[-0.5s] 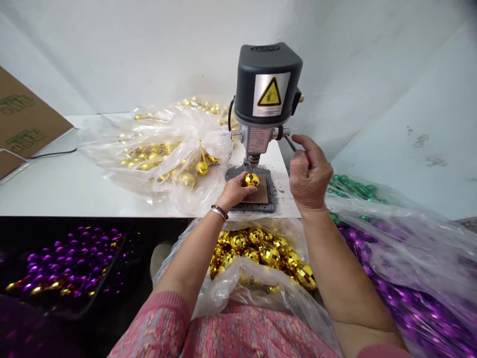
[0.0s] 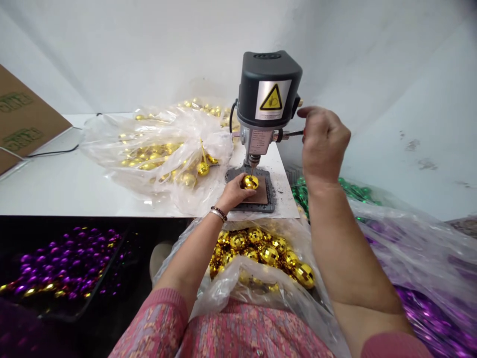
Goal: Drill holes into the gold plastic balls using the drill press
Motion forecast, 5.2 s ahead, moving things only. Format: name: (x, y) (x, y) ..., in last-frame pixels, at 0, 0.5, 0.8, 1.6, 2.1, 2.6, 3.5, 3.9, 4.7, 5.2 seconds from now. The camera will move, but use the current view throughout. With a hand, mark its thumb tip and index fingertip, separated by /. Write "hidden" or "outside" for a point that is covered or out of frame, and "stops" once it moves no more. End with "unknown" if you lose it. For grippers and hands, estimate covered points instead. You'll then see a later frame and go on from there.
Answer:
gold faceted plastic ball: (203, 169) (203, 169) (210, 172) (233, 180) (245, 179) (251, 181) (251, 182) (251, 182) hidden hidden
drill press lever with red knob: (299, 132) (298, 133) (298, 135) (299, 136) (297, 134) (298, 135) (295, 151) (292, 150) (297, 134) (297, 136)
left hand: (256, 191)/(251, 176) (211, 178)/(214, 174) (207, 167)/(206, 165) (235, 175)/(234, 171) (251, 185)/(247, 174) (257, 190)/(254, 178) (256, 191)/(252, 177) (256, 191)/(252, 177) (208, 183)/(209, 174) (187, 199)/(177, 187)
right hand: (314, 118)/(293, 116) (317, 114)/(295, 113) (314, 115)/(294, 115) (313, 117)/(294, 118) (307, 111)/(294, 124) (309, 115)/(293, 121) (298, 152)/(289, 139) (299, 154)/(286, 146) (317, 115)/(294, 113) unknown

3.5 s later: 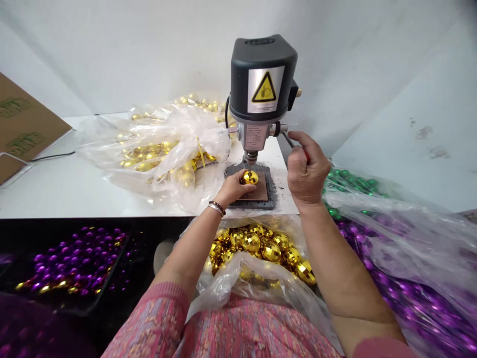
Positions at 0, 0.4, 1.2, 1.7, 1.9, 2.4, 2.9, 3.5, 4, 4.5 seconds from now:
gold faceted plastic ball: hidden hidden hidden (185, 184) (189, 185) (199, 179) (224, 178) (249, 177) stops
drill press lever with red knob: (292, 145) (289, 143) (294, 126) (295, 128) (295, 129) (294, 131) (293, 129) (294, 129) (291, 135) (290, 142)
left hand: (255, 188)/(251, 173) (256, 187)/(251, 173) (205, 181)/(207, 172) (186, 198)/(175, 186) (185, 182)/(186, 176) (207, 184)/(202, 173) unknown
right hand: (296, 146)/(286, 132) (296, 148)/(283, 140) (314, 104)/(291, 103) unknown

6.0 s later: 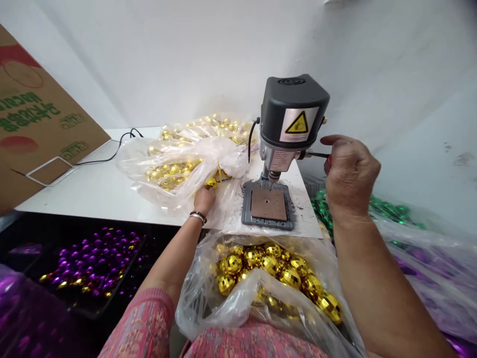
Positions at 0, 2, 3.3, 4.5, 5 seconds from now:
gold faceted plastic ball: (210, 183) (272, 194) (271, 196) hidden hidden
drill press lever with red knob: (322, 155) (322, 131) (323, 171) hidden (324, 154)
left hand: (213, 187)/(213, 188) (274, 204)/(269, 190) (274, 204)/(268, 189) (237, 208)/(237, 200) (194, 188)/(190, 175)
right hand: (338, 142)/(317, 140) (344, 86)/(321, 112) (321, 173)/(306, 164) unknown

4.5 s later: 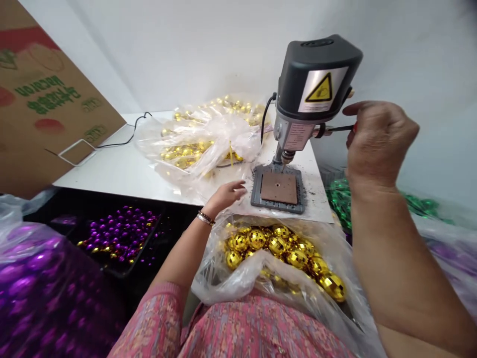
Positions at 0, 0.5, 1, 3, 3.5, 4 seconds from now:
gold faceted plastic ball: hidden hidden (222, 167) (279, 178) stops
drill press lever with red knob: hidden (344, 129) (344, 132) hidden (341, 133) (340, 144)
left hand: (246, 190)/(246, 183) (204, 170)/(200, 157) (223, 175)/(213, 165) (283, 187)/(279, 171) stops

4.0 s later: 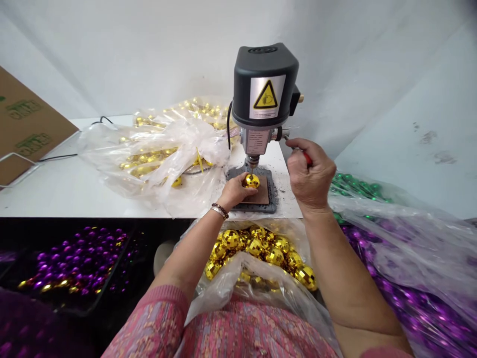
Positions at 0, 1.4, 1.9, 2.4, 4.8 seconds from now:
gold faceted plastic ball: hidden hidden hidden (189, 181) (251, 181)
drill press lever with red knob: (294, 148) hidden (296, 133) (294, 135) (298, 115)
left hand: (256, 191)/(252, 174) (236, 205)/(237, 191) (179, 178)/(180, 181) (194, 184)/(192, 176) (256, 191)/(252, 174)

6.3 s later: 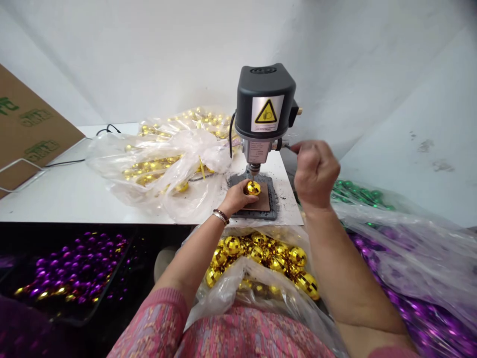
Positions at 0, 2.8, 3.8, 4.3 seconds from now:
drill press lever with red knob: (293, 148) (296, 121) stops
open clear bag of gold balls: (257, 268) (243, 283) (242, 291) (240, 274)
left hand: (258, 199)/(253, 182) (163, 272)/(151, 229) outside (168, 191)/(159, 179)
right hand: (306, 146)/(290, 154) (309, 299)/(300, 290) (277, 252)/(277, 236) unknown

